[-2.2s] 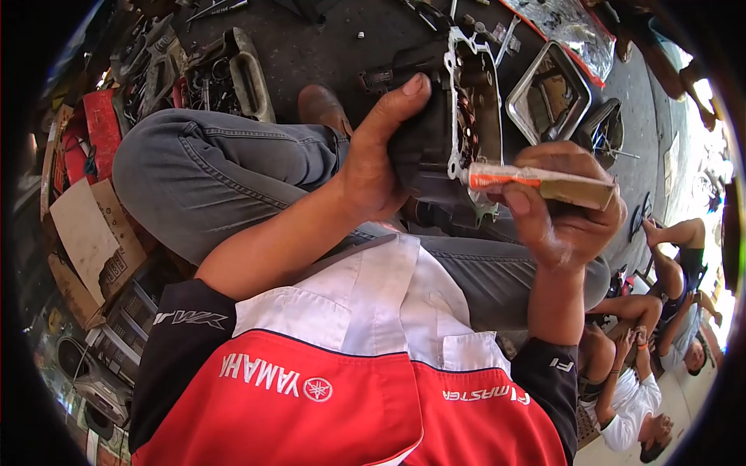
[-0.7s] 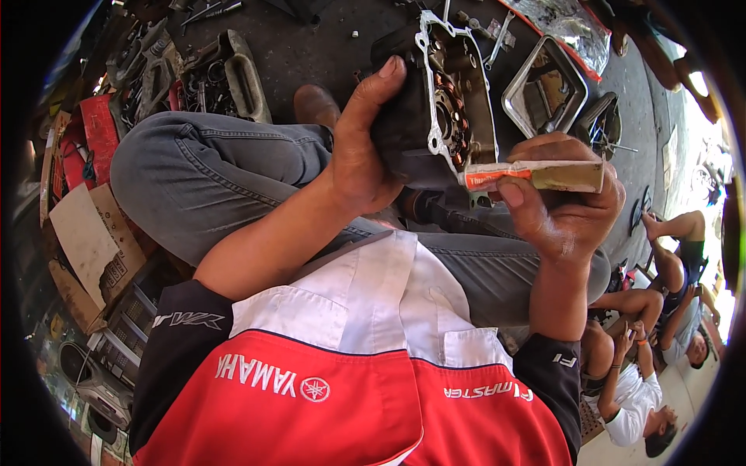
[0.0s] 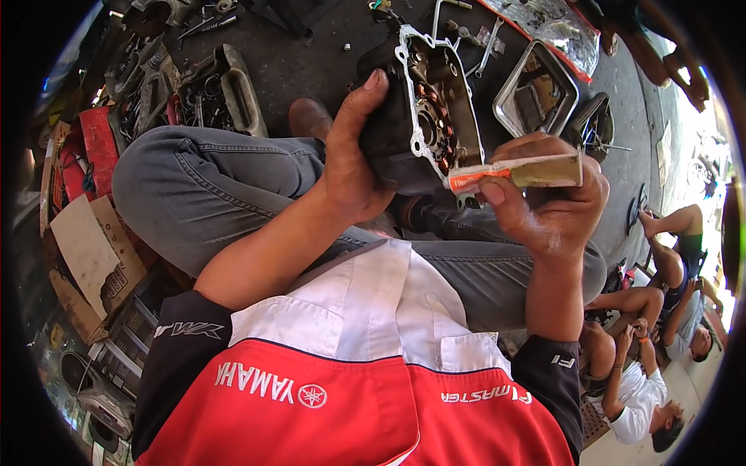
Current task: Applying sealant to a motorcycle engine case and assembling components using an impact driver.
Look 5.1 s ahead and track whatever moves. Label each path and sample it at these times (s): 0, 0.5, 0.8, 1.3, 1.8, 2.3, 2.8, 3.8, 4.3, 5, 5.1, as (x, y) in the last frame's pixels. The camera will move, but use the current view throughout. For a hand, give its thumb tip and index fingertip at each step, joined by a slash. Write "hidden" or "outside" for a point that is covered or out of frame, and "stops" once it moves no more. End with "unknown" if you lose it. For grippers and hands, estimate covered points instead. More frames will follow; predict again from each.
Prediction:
left hand: (378, 71)/(432, 77) (370, 72)/(430, 76) (361, 67)/(426, 70) (353, 64)/(420, 65) (348, 62)/(419, 60) (348, 66)/(417, 60) (350, 64)/(419, 62) (345, 65)/(415, 62) (345, 66)/(416, 63) (327, 66)/(409, 57) (326, 67)/(408, 58)
right hand: (484, 184)/(501, 165) (478, 177)/(498, 157) (486, 192)/(505, 169) (487, 192)/(506, 163) (499, 191)/(514, 167) (486, 185)/(508, 165) (487, 199)/(512, 177) (487, 179)/(504, 159) (489, 183)/(505, 159) (488, 197)/(506, 169) (493, 186)/(512, 158)

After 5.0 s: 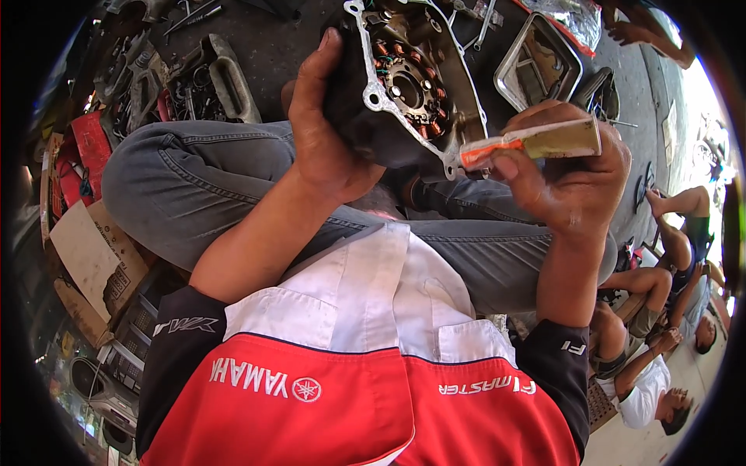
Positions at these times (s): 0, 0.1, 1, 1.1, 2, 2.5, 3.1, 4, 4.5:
orange and gold sealant tube: (530, 143) (533, 141) (528, 136) (532, 135) (530, 138) (543, 137) (537, 137) (543, 135) (542, 151)
left hand: (309, 39)/(399, 24) (309, 40)/(397, 26) (291, 43)/(382, 20) (298, 39)/(391, 19) (290, 35)/(394, 11) (278, 43)/(372, 16) (278, 46)/(369, 17) (274, 44)/(372, 13) (271, 48)/(366, 15)
right hand: (494, 171)/(512, 140) (498, 159)/(518, 128) (498, 154)/(514, 122) (499, 154)/(514, 124) (498, 153)/(514, 123) (516, 148)/(532, 123) (506, 151)/(521, 125) (519, 151)/(532, 125) (515, 171)/(532, 137)

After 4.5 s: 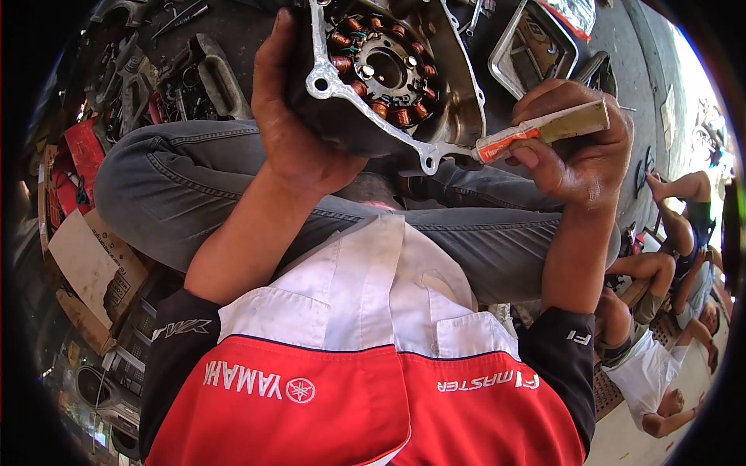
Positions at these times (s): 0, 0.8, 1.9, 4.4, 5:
black engine stator cover with copper coils: (384, 70) (383, 74) (378, 71) (373, 65) (366, 66)
orange and gold sealant tube: (541, 130) (546, 133) (554, 135) (576, 128) (559, 125)
left hand: (252, 39)/outside (264, 25)/outside (253, 22)/outside (232, 46)/outside (230, 28)/outside
right hand: (513, 153)/(530, 117) (518, 152)/(533, 123) (520, 145)/(538, 120) (547, 142)/(565, 103) (532, 141)/(543, 109)

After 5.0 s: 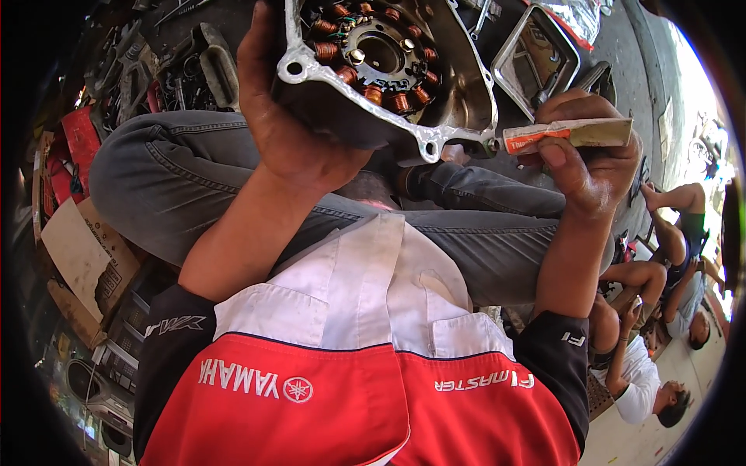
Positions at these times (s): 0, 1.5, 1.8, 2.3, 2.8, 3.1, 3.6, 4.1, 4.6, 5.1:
black engine stator cover with copper coils: (380, 64) (378, 71) (380, 72) (366, 64) (377, 48) (372, 46) (354, 40) outside hidden (660, 94)
orange and gold sealant tube: (567, 135) (554, 138) (554, 135) (568, 131) (575, 133) (582, 131) (588, 136) (583, 139) (566, 136) (651, 141)
left hand: (243, 15)/outside outside outside (261, 6)/outside (257, 8)/outside (256, 11)/outside (242, 21)/outside (253, 24)/outside (257, 37)/outside (262, 13)/outside
right hand: (540, 149)/(551, 119) (519, 131)/(540, 121) (521, 128)/(541, 116) (533, 131)/(553, 118) (537, 138)/(561, 110) (545, 132)/(569, 106) (558, 134)/(570, 116) (544, 132)/(567, 118) (522, 134)/(546, 119) (646, 139)/(635, 130)

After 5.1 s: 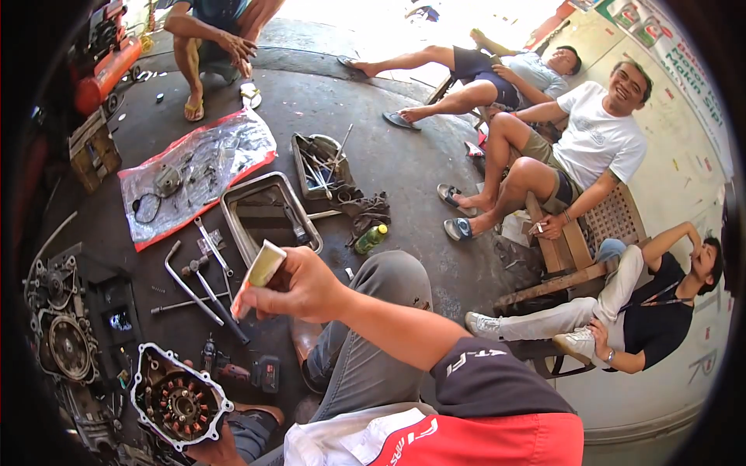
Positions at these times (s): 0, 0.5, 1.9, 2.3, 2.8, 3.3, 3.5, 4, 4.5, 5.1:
black engine stator cover with copper coils: (179, 398) (169, 385) (220, 352) (224, 329) stops
orange and gold sealant tube: (259, 277) (349, 177) (315, 181) (294, 210) (270, 206) (250, 260) (248, 288) (248, 305) stops
small white tube cap: hidden hidden (178, 355) (181, 350) (185, 339) (194, 321) (199, 341) (199, 353) (195, 352) (200, 355)
left hand: (161, 424)/(165, 377) (157, 415)/(162, 386) (215, 357)/(228, 353) (188, 347)/(192, 356) (174, 350)/(172, 354) (192, 324)/(197, 314) (212, 335)/(218, 322) (221, 341)/(228, 333) (230, 342)/(221, 331) (234, 346)/(230, 340)
right hand: (249, 299)/(248, 299) (372, 171)/(355, 179) (327, 172)/(316, 178) (304, 197)/(296, 209) (266, 207)/(262, 217) (247, 263)/(243, 269) (247, 292)/(243, 292) (243, 320)/(241, 309) (243, 315)/(241, 307) (242, 318)/(245, 315)

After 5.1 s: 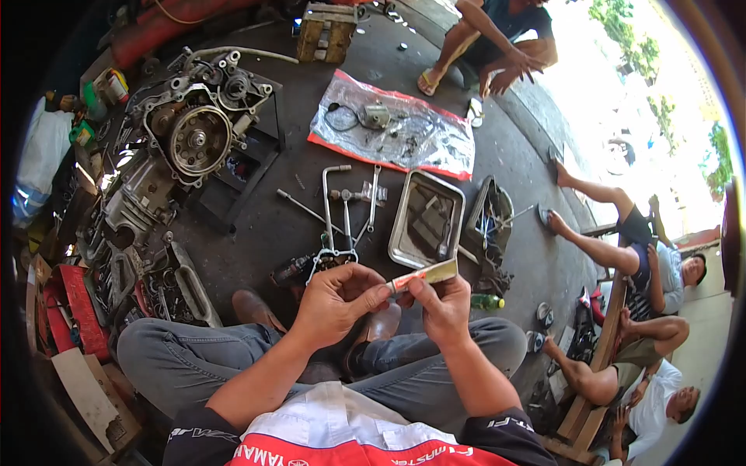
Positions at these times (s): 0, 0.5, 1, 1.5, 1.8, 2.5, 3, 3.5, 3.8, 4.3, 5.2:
black engine stator cover with copper coils: (333, 260) (333, 260) (333, 260) (335, 275) (330, 276) (333, 275) (340, 251) (370, 263) (355, 251) (312, 226) (210, 154)
orange and gold sealant tube: (424, 276) (329, 292) (137, 320) (78, 322) hidden hidden hidden hidden hidden hidden hidden
left hand: (387, 295)/(384, 287) (303, 318)/(297, 308) (110, 338)/(110, 337) (86, 329)/(83, 325) (239, 242)/(253, 248) (291, 237)/(308, 262) (258, 208)/(302, 239) (206, 290)/(211, 251) (134, 215)/(142, 195) (141, 161)/(132, 137) (157, 166)/(143, 134)
right hand: (414, 282)/(410, 279) (406, 286)/(401, 278) (378, 265)/(377, 265) (358, 285)/(348, 285) (353, 280)/(341, 278) (359, 274)/(340, 274) (374, 248)/(347, 235) (427, 253)/(368, 203) (417, 250)/(375, 209) (378, 215)/(324, 182) (217, 169)/(290, 90)

